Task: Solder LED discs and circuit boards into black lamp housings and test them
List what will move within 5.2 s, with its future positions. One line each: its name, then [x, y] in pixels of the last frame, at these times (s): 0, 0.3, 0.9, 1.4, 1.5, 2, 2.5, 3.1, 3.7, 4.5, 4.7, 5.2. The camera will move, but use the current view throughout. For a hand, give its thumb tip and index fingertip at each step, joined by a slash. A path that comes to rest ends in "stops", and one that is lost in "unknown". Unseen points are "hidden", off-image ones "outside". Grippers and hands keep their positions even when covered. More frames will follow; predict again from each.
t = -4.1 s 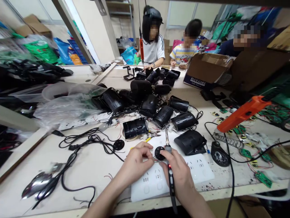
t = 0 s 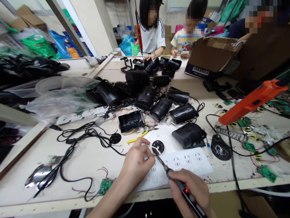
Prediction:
soldering iron: [181, 187] [180, 188] [183, 192] [183, 190] [183, 189] [181, 189] [182, 189] [187, 192] [189, 193] [194, 196] [193, 197] [189, 197]
left hand: [149, 155]/[151, 161] [149, 155]/[151, 161] [149, 155]/[151, 160] [149, 155]/[152, 160] [149, 155]/[151, 160] [149, 155]/[151, 160] [149, 155]/[151, 161] [150, 155]/[152, 160] [150, 155]/[152, 155] [149, 157]/[150, 162] [148, 159]/[149, 167] [147, 156]/[149, 162]
right hand: [174, 181]/[171, 178] [174, 181]/[170, 179] [177, 185]/[172, 184] [177, 183]/[173, 182] [176, 182]/[172, 181] [174, 182]/[169, 179] [175, 182]/[171, 180] [180, 184]/[176, 183] [183, 184]/[178, 183] [186, 187]/[183, 186] [186, 189]/[182, 187] [183, 188]/[178, 188]

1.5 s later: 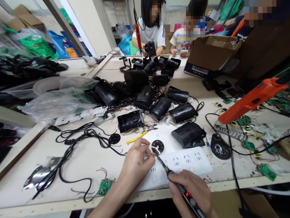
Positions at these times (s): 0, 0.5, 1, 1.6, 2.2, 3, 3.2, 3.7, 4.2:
soldering iron: [182, 190] [181, 189] [182, 189] [186, 192] [188, 193] [193, 196] [192, 197] [188, 197] [187, 194]
left hand: [149, 155]/[151, 160] [149, 155]/[151, 160] [148, 155]/[150, 161] [149, 155]/[151, 160] [150, 155]/[151, 155] [148, 157]/[150, 162] [147, 159]/[148, 167] [146, 156]/[148, 162] [148, 156]/[151, 162]
right hand: [175, 182]/[171, 181] [174, 182]/[168, 179] [175, 182]/[170, 180] [179, 184]/[175, 183] [182, 184]/[177, 183] [185, 187]/[182, 186] [185, 189]/[181, 187] [182, 188]/[177, 188] [180, 186]/[176, 184]

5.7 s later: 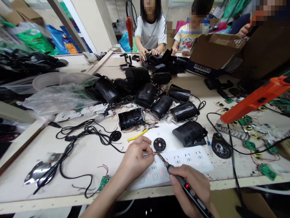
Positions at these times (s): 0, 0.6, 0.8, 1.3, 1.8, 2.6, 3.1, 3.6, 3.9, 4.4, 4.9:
soldering iron: [183, 183] [190, 192] [192, 192] [190, 191] [187, 187] [186, 185] [185, 183] [184, 182] [184, 183] [188, 190] [198, 190]
right hand: [174, 177]/[171, 175] [183, 183]/[178, 183] [185, 184]/[181, 183] [184, 183]/[179, 183] [180, 181]/[175, 180] [179, 180]/[175, 178] [176, 179]/[172, 176] [176, 178]/[172, 176] [176, 178]/[172, 176] [182, 182]/[177, 181] [192, 184]/[188, 181]

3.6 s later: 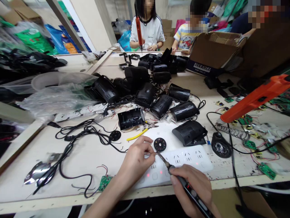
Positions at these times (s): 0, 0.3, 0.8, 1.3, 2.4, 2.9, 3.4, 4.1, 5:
soldering iron: [184, 182] [183, 183] [187, 190] [198, 190] [196, 194] [193, 193] [190, 189] [189, 188] [187, 189]
right hand: [175, 177]/[172, 176] [175, 178]/[171, 176] [182, 182]/[177, 181] [192, 183]/[187, 180] [190, 187]/[185, 188] [187, 186]/[182, 185] [183, 183]/[178, 181] [181, 184]/[177, 182] [180, 184]/[175, 182]

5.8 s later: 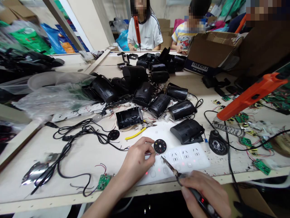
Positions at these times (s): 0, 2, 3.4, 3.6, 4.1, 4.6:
soldering iron: [193, 191] hidden [269, 153] stops
round black LED disc: [160, 146] [151, 150] stops
bundled black power cord: [89, 132] [82, 131] [150, 143] [155, 145] [154, 139] [154, 141]
green circuit board with wires: hidden [134, 161] hidden [154, 130] [163, 136] hidden
left hand: [151, 154]/[156, 158] [89, 133]/[95, 132] [144, 160]/[138, 153] [150, 163]/[146, 157] [155, 157]/[152, 146] [155, 160]/[150, 152]
right hand: [187, 184]/[183, 185] [189, 161]/[194, 158] [151, 210]/[148, 195] [155, 183]/[155, 185] [157, 164]/[153, 167] [157, 166]/[152, 173]

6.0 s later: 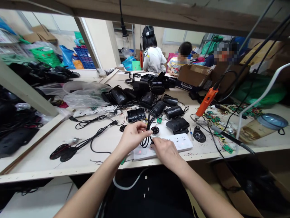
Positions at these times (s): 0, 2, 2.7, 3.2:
soldering iron: [228, 136] [188, 152] [172, 154] [171, 154]
bundled black power cord: [148, 130] [104, 145] stops
left hand: [154, 133]/[148, 129] [145, 131]/[144, 136] [146, 138]/[147, 142] [145, 138]/[146, 142]
right hand: [152, 145]/[153, 145] [181, 145]/[179, 139] [164, 146]/[160, 142] [162, 146]/[158, 142]

